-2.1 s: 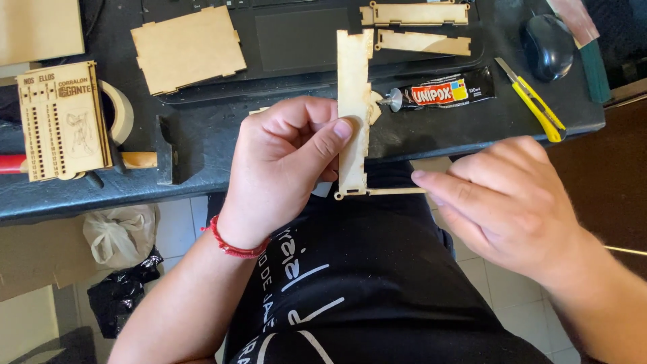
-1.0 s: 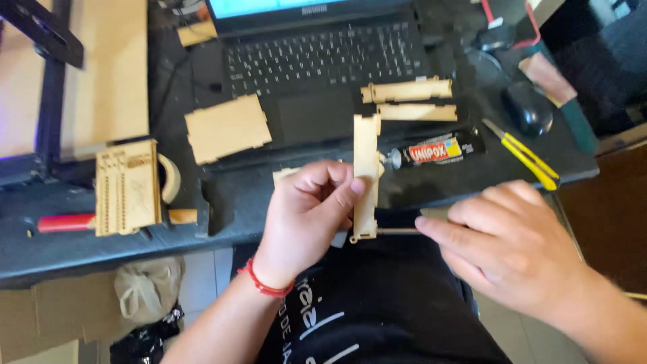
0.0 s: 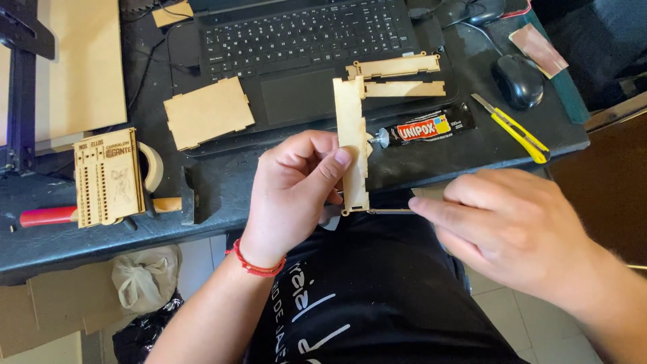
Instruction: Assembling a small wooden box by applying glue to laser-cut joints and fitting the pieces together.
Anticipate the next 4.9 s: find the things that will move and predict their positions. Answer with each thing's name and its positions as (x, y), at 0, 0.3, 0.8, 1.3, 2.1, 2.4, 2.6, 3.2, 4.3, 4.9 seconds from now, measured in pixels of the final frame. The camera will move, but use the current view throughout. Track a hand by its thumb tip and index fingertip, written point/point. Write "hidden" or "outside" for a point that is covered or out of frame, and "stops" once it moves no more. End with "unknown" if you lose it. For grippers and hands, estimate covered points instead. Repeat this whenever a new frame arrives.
narrow notched wooden side panel: (351, 145) (351, 144) (357, 146) (354, 148) (352, 152) (353, 154) (357, 162) (358, 170) (296, 213) (299, 216)
thin wooden glue stick: (412, 211) (414, 210) (418, 213) (419, 217) (413, 203) (412, 200) (409, 199) (412, 217) (388, 157) (389, 150)
left hand: (345, 152)/(347, 162) (346, 152)/(348, 164) (349, 157)/(349, 168) (348, 159)/(348, 169) (343, 157)/(344, 171) (345, 160)/(346, 174) (348, 165)/(356, 176) (347, 171)/(361, 170) (291, 222)/(296, 220) (295, 224)/(300, 223)
right hand: (432, 207)/(416, 205) (429, 207)/(415, 198) (434, 209)/(422, 207) (437, 219)/(434, 218) (423, 196)/(416, 190) (425, 190)/(416, 186) (417, 195)/(403, 185) (423, 214)/(414, 209) (396, 162)/(394, 160) (399, 155)/(389, 154)

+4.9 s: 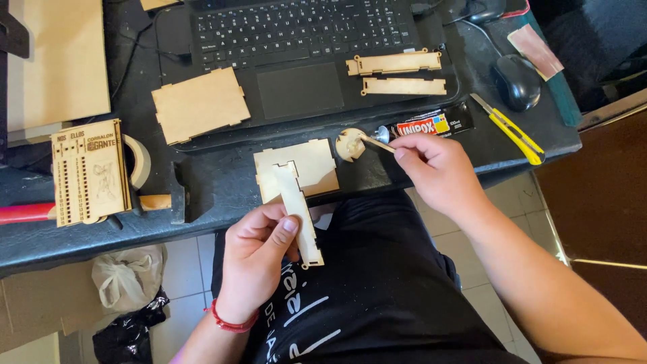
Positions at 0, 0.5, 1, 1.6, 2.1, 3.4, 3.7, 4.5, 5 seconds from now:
narrow notched wooden side panel: (297, 214) (315, 206) (336, 179) (348, 187) (349, 185) (354, 220) (358, 220) (360, 221) (361, 210)
thin wooden glue stick: (388, 148) (405, 134) (398, 220) (401, 223) (403, 227) (422, 169) (432, 167) (428, 193) (447, 164)
left hand: (293, 222)/(298, 221) (309, 211)/(317, 215) (328, 183)/(341, 185) (339, 189)/(356, 183) (339, 186)/(356, 181) (349, 216)/(364, 222) (351, 217)/(366, 223) (355, 218)/(366, 227) (356, 207)/(354, 227)
right hand: (399, 152)/(388, 151) (419, 145)/(404, 144) (412, 217)/(405, 210) (409, 210)/(407, 221) (412, 220)/(405, 217) (437, 158)/(430, 166) (444, 160)/(452, 176) (451, 198)/(442, 184) (462, 167)/(461, 157)

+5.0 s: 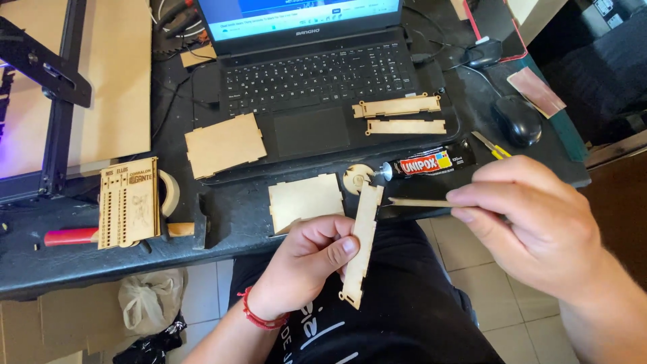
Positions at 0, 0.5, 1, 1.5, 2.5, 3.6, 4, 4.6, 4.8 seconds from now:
narrow notched wooden side panel: (362, 245) (358, 232) (365, 238) (326, 186) (352, 182) (351, 181) (350, 172) (363, 182) (364, 184)
thin wooden glue stick: (441, 203) (430, 199) (431, 184) (411, 191) (403, 188) (408, 184) (418, 182) (408, 227) (410, 227)
left hand: (357, 241)/(356, 260) (353, 232)/(343, 254) (360, 240)/(352, 257) (319, 185)/(309, 203) (343, 176)/(349, 188) (343, 178)/(350, 188) (340, 171)/(349, 181) (356, 186)/(362, 194) (357, 186)/(364, 196)
right hand: (455, 207)/(453, 197) (446, 192)/(444, 190) (448, 181)/(442, 179) (421, 197)/(417, 191) (410, 191)/(407, 190) (419, 184)/(411, 185) (434, 186)/(422, 193) (420, 231)/(412, 228) (419, 228)/(415, 225)

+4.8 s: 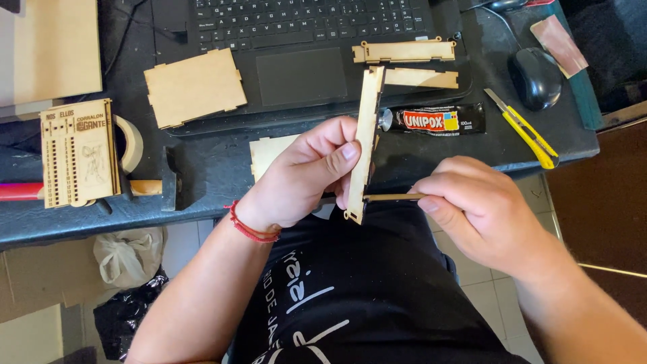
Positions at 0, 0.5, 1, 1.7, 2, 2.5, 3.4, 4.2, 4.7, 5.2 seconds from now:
narrow notched wooden side panel: (365, 145) (366, 147) (370, 147) (378, 150) (379, 150) (384, 154) (370, 138) (242, 107) (183, 157) (273, 131)
thin wooden glue stick: (412, 196) (421, 193) (434, 196) (440, 195) (444, 191) (448, 203) (436, 231) (419, 151) (404, 151) (401, 152)
left hand: (356, 147)/(363, 159) (358, 151)/(364, 162) (359, 155)/(361, 164) (369, 161)/(359, 177) (370, 161)/(361, 175) (374, 163)/(364, 185) (361, 149)/(359, 160) (245, 141)/(248, 125) (202, 176)/(195, 162) (259, 136)/(277, 136)
right hand: (423, 199)/(417, 193) (431, 192)/(429, 182) (450, 186)/(451, 193) (450, 190)/(453, 186) (455, 187)/(457, 182) (462, 196)/(459, 190) (445, 224)/(446, 217) (440, 158)/(423, 146) (426, 151)/(407, 145) (413, 162)/(412, 146)

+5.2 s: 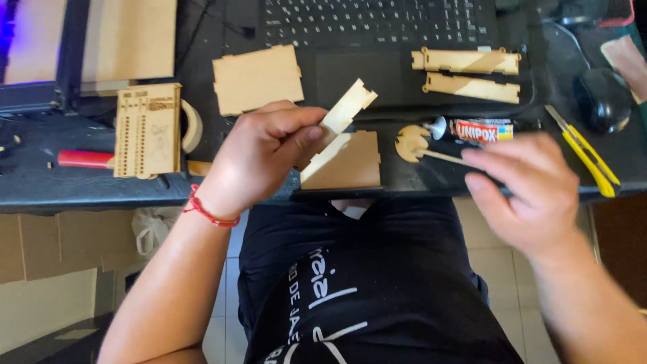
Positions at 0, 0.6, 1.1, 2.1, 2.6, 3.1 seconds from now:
left hand: (318, 129)/(334, 131) (315, 124)/(316, 124) (309, 126)/(308, 114) (296, 142)/(293, 114) (299, 151)/(307, 124) (296, 150)/(310, 126)
right hand: (467, 170)/(467, 154) (367, 108)/(377, 124) (373, 117)/(372, 121) (369, 129)/(367, 135) (373, 125)/(375, 140) (376, 124)/(384, 141)

